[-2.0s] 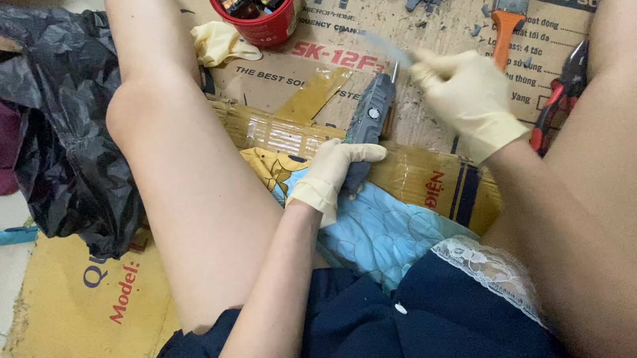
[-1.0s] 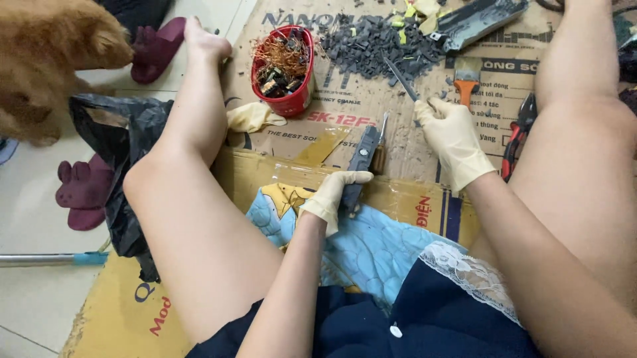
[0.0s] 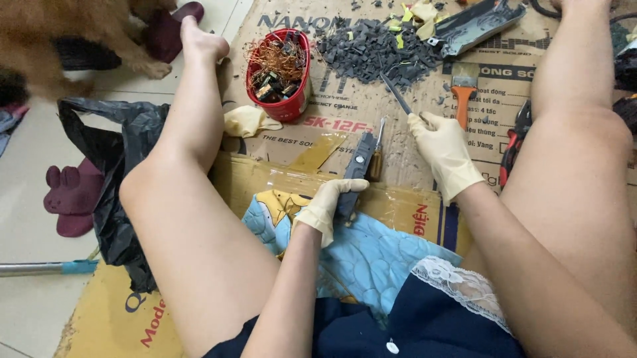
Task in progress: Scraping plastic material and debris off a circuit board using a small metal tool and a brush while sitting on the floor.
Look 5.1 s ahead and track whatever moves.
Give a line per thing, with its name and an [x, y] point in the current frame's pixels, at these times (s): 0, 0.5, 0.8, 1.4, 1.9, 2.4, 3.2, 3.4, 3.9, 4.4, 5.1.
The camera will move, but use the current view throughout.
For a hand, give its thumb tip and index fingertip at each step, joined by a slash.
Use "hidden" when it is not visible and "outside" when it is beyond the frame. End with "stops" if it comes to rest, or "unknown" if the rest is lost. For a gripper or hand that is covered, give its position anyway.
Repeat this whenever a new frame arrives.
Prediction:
circuit board coated in gray plastic: [357, 171] [360, 174] [361, 166] [362, 162] [366, 161] [364, 165] [340, 166] [341, 166] [340, 171] stops
yellow-handled knife: [412, 115] [409, 115] [430, 103] [451, 95] [432, 95] [422, 117] [356, 140] [356, 141] [347, 142] [347, 143] [351, 137]
left hand: [363, 188]/[355, 193] [375, 191]/[360, 193] [384, 195]/[361, 194] [378, 187]/[361, 185] [379, 179]/[365, 176] [375, 172]/[366, 183] [341, 180]/[343, 189] [343, 182]/[342, 189] [348, 190]/[344, 194] [360, 190]/[349, 194] [353, 188]/[348, 191]
right hand: [408, 119]/[417, 118] [405, 120]/[417, 120] [421, 112]/[429, 113] [438, 102]/[443, 108] [422, 102]/[432, 103] [414, 120]/[420, 118] [363, 147]/[359, 121] [364, 148]/[353, 124] [354, 149]/[353, 128] [349, 149]/[355, 135] [361, 146]/[355, 133]

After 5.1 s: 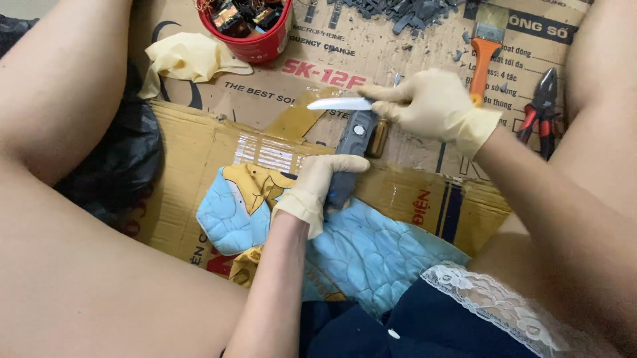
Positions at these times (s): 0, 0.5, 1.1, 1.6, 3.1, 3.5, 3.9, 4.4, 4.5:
circuit board coated in gray plastic: [352, 147] [347, 133] [275, 101] [272, 103] [220, 116] [233, 111] [271, 95] [391, 68] [444, 42]
yellow-handled knife: [376, 104] [467, 79] [484, 112] stops
left hand: [364, 169]/[355, 170] [349, 147]/[353, 158] [284, 118]/[289, 119] [282, 122]/[285, 126] [237, 127]/[237, 130] [250, 124]/[251, 126] [290, 119]/[276, 120] [402, 103]/[378, 98] [468, 80]/[434, 76]
right hand: [376, 111]/[368, 92] [468, 80]/[508, 39] [350, 225]/[352, 237] [369, 162]/[361, 151] [332, 90]/[333, 59] [314, 93]/[317, 69] [365, 83]/[375, 58] [440, 52]/[436, 55] [471, 59]/[476, 48]

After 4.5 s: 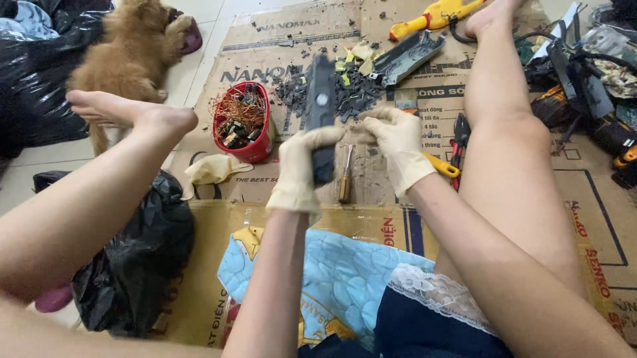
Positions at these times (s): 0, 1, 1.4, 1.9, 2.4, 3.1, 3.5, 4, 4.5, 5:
circuit board coated in gray plastic: [320, 117] [363, 102] [335, 95] [327, 120] [315, 116] [280, 102] [294, 113] [322, 103] [328, 163] [328, 174]
left hand: [340, 134]/[327, 136] [386, 117]/[370, 121] [359, 107]/[342, 113] [347, 129]/[335, 135] [342, 126]/[328, 130] [304, 111]/[299, 117] [324, 120]/[311, 121] [360, 112]/[337, 118] [347, 175]/[328, 180] [353, 188]/[325, 187]
right hand: [364, 120]/[369, 113] [396, 108]/[391, 106] [376, 108]/[370, 90] [352, 103]/[348, 103] [342, 106]/[341, 107] [294, 101]/[301, 101] [297, 117]/[300, 114] [328, 120]/[327, 115] [384, 165]/[381, 164] [358, 177]/[362, 171]

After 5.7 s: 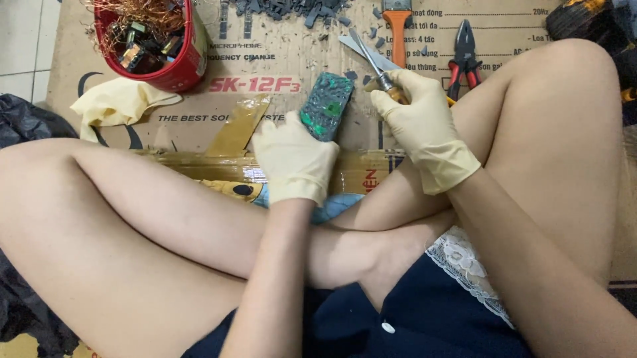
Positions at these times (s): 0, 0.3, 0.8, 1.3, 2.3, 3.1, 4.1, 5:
circuit board coated in gray plastic: [317, 124] [314, 120] [322, 113] [325, 119] [319, 117] [321, 116] [320, 120] [324, 128]
small screwdriver with amber handle: [380, 76] [373, 89] [385, 128] [382, 126] [381, 122] [392, 121] [384, 106] [377, 98]
left hand: [322, 145]/[299, 127] [320, 153]/[297, 116] [342, 125]/[309, 113] [346, 138]/[313, 123] [343, 138]/[311, 115] [344, 132]/[311, 113] [359, 110]/[330, 101] [344, 117]/[331, 119]
right hand: [376, 92]/[375, 83] [366, 98]/[371, 89] [378, 136]/[371, 118] [371, 133]/[367, 119] [389, 130]/[375, 133] [380, 122]/[378, 114] [375, 99]/[372, 90] [368, 94]/[364, 80]

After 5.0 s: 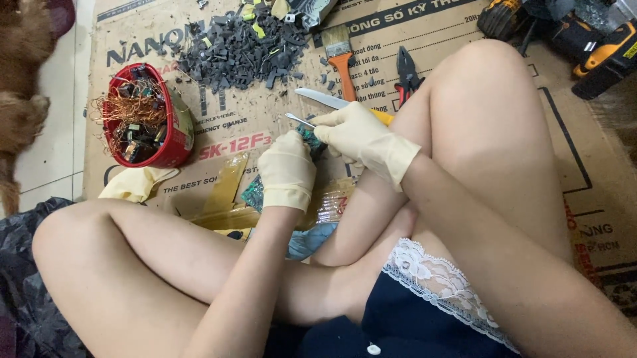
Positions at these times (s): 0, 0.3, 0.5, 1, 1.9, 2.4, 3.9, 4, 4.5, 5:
small screwdriver with amber handle: [322, 130] [320, 131] [323, 133] [322, 137] [337, 142] [340, 160] [339, 152] [343, 157] [342, 160] [345, 162]
left hand: [308, 150]/[300, 154] [307, 149]/[301, 151] [306, 147]/[303, 149] [276, 129]/[278, 130] [306, 173]/[275, 160] [310, 172]/[282, 160] stops
right hand: [317, 128]/[316, 116] [319, 133]/[316, 121] [317, 133]/[314, 121] [319, 137]/[315, 128] [328, 140]/[325, 127] [338, 161]/[338, 156] [338, 153]/[339, 148] [343, 157]/[346, 154] [345, 164]/[341, 159] [335, 169]/[338, 159]

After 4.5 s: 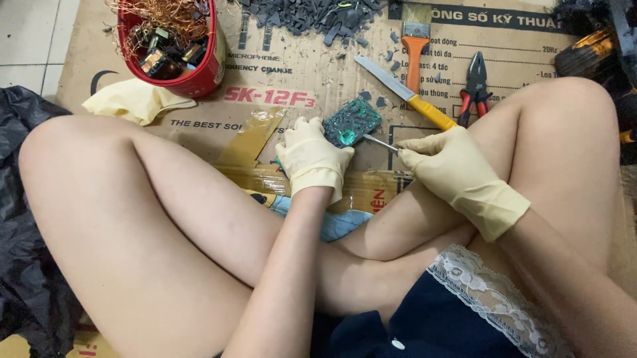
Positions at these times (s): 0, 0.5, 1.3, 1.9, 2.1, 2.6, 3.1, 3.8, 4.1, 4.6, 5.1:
circuit board coated in gray plastic: [331, 135] [333, 135] [335, 132] [335, 134] [336, 133] [338, 125] stops
small screwdriver with amber handle: [402, 152] [401, 154] [402, 153] [398, 151] [392, 157] [377, 134] [383, 134] [386, 131] [387, 126] [389, 113] [386, 121]
left hand: [354, 152]/[324, 133] [351, 154]/[324, 133] [355, 149]/[323, 130] [351, 153]/[324, 132] [353, 152]/[324, 132] [357, 144]/[324, 126] [359, 141]/[326, 120] [357, 138]/[326, 121] [357, 136]/[327, 123] [361, 141]/[323, 129] [359, 150]/[323, 135]
right hand: [407, 157]/[399, 151] [390, 159]/[391, 148] [396, 156]/[395, 147] [391, 151]/[389, 144] [379, 159]/[382, 151] [373, 142]/[378, 134] [376, 135]/[374, 140] [379, 133]/[376, 132] [377, 128]/[376, 121] [385, 129]/[395, 106] [381, 119]/[391, 132]

